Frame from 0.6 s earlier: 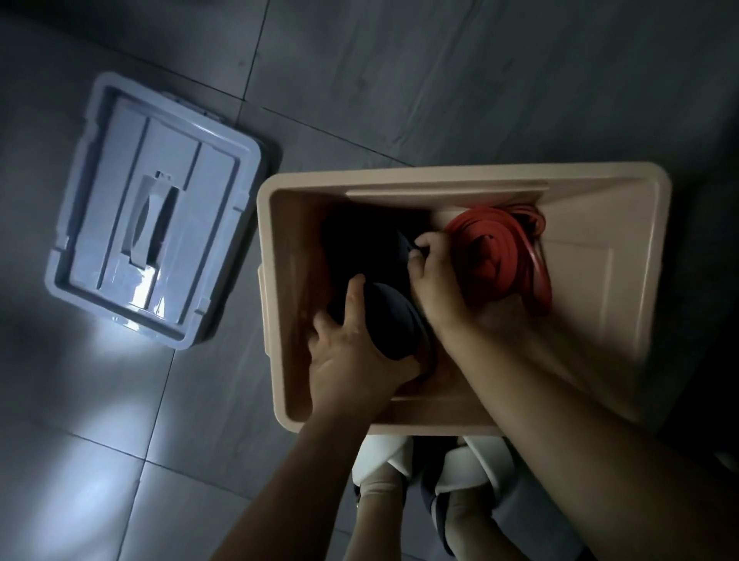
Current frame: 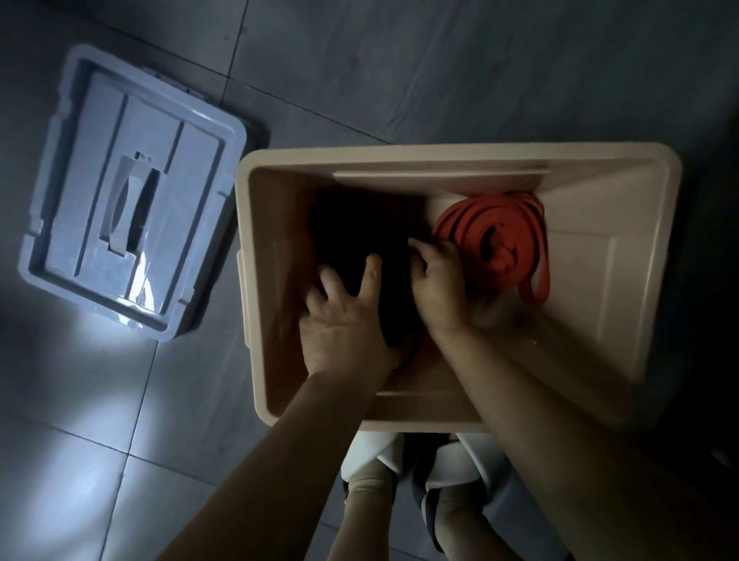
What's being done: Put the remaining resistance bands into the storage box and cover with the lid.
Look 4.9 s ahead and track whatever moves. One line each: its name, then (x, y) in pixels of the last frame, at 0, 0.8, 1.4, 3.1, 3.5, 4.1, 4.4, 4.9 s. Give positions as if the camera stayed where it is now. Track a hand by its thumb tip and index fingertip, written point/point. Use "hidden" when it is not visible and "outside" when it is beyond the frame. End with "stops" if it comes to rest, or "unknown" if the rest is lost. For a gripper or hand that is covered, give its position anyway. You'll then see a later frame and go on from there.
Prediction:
black coiled resistance band: (375, 291) (378, 255) (384, 241) (384, 241) hidden hidden hidden hidden
grey-blue plastic lid with handle: (134, 194) (134, 194) (134, 194) hidden (505, 224) (478, 250) (482, 237) (481, 235)
beige plastic storage box: (456, 287) (456, 287) (456, 287) (456, 287) (456, 287) (456, 287) (443, 298) (423, 317)
left hand: (408, 334)/(371, 242) (383, 267)/(350, 205) (273, 263)/(248, 179) unknown
right hand: (413, 256)/(410, 238) (413, 272)/(418, 238) (562, 316)/(572, 255) outside/(696, 160) (692, 328)/(709, 297) (655, 328)/(659, 349) (687, 311)/(617, 302) (665, 297)/(695, 293)

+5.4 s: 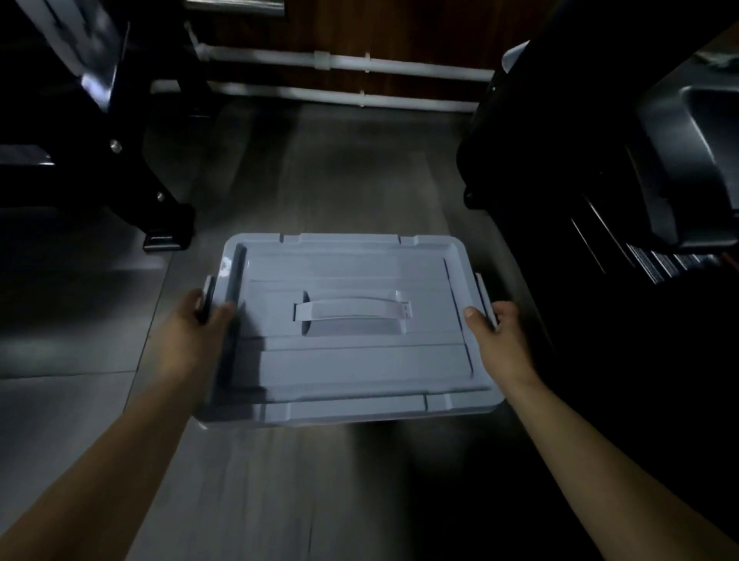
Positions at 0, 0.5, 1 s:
grey-blue plastic lid with handle: (351, 323) (348, 309) (347, 307)
right hand: (470, 308)/(487, 299) (463, 291)/(478, 277) (461, 287)/(470, 277)

